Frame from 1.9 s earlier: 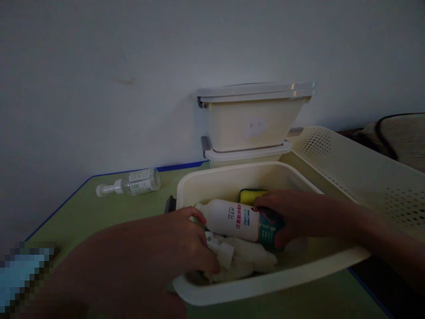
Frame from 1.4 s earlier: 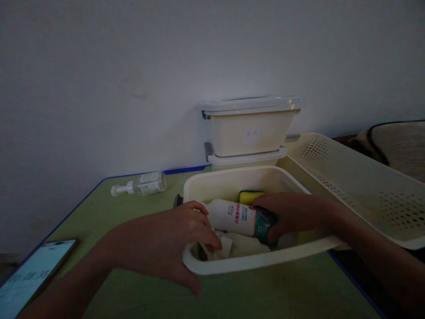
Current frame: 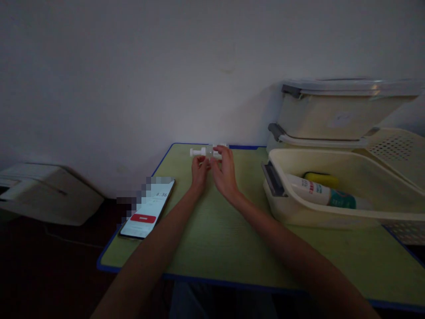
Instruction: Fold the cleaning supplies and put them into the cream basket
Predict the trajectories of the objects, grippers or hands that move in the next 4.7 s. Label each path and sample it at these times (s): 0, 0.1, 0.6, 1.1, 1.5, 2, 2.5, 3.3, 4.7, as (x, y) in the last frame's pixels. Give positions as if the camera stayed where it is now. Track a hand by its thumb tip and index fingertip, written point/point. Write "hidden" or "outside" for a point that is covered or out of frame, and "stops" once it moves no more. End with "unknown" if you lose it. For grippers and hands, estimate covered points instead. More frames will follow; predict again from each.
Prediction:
clear pump soap bottle: (212, 152) (212, 152) (212, 150) (211, 153) (208, 157) (210, 162) (222, 166) (221, 170) (213, 175)
right hand: (214, 159)/(211, 148) (220, 153)/(219, 142) (219, 145)/(220, 138) (215, 147)/(218, 145) (209, 158)/(216, 151) (212, 178)/(218, 170) (222, 181)/(229, 166) (232, 180)/(230, 168) (218, 190)/(222, 168)

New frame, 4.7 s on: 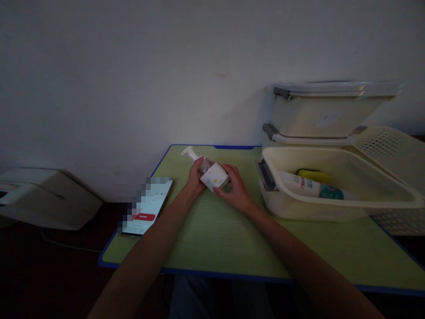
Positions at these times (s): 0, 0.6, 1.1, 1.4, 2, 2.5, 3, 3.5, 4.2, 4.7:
clear pump soap bottle: (210, 173) (214, 148) (307, 142) (340, 144) (337, 150) (326, 165) (322, 168) stops
right hand: (214, 187)/(218, 165) (218, 182)/(229, 135) (311, 179)/(328, 128) (353, 172)/(363, 129) (357, 171)/(352, 140) (343, 180)/(332, 153) (340, 182)/(335, 159) (341, 180)/(334, 162) (338, 181)/(327, 162) (340, 180)/(330, 162)

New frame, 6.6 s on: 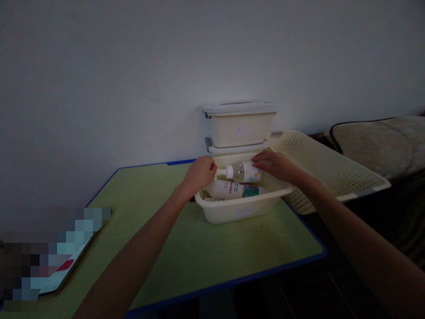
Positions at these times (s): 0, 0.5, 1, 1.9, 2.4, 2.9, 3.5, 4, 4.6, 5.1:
white lid with gray handle: (240, 105) (240, 105) (240, 105) (240, 106) (240, 107) (239, 106) (245, 94) (247, 119) (242, 165) (239, 172)
left hand: (213, 166)/(213, 172) (217, 169)/(215, 172) (217, 171)/(217, 168) (219, 110)/(205, 96) (223, 111)/(214, 112) (223, 110)/(214, 110) (224, 102)/(214, 99) (217, 148)/(190, 116) (216, 198)/(191, 164) (215, 203)/(193, 172)
right hand: (253, 163)/(250, 164) (253, 163)/(250, 164) (255, 163)/(250, 164) (270, 96)/(271, 92) (272, 102)/(270, 104) (271, 102)/(269, 108) (284, 94)/(285, 89) (305, 134)/(311, 116) (292, 186)/(298, 169) (285, 191)/(290, 174)

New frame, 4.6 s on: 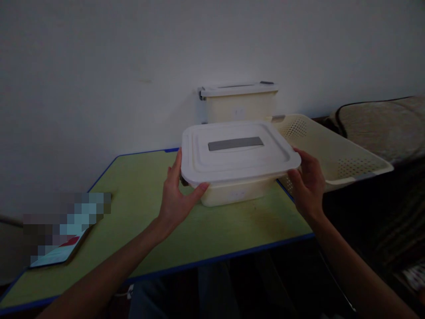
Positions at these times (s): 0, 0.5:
left hand: (208, 180)/(183, 147) (208, 186)/(186, 156)
right hand: (287, 168)/(294, 150) (280, 174)/(286, 157)

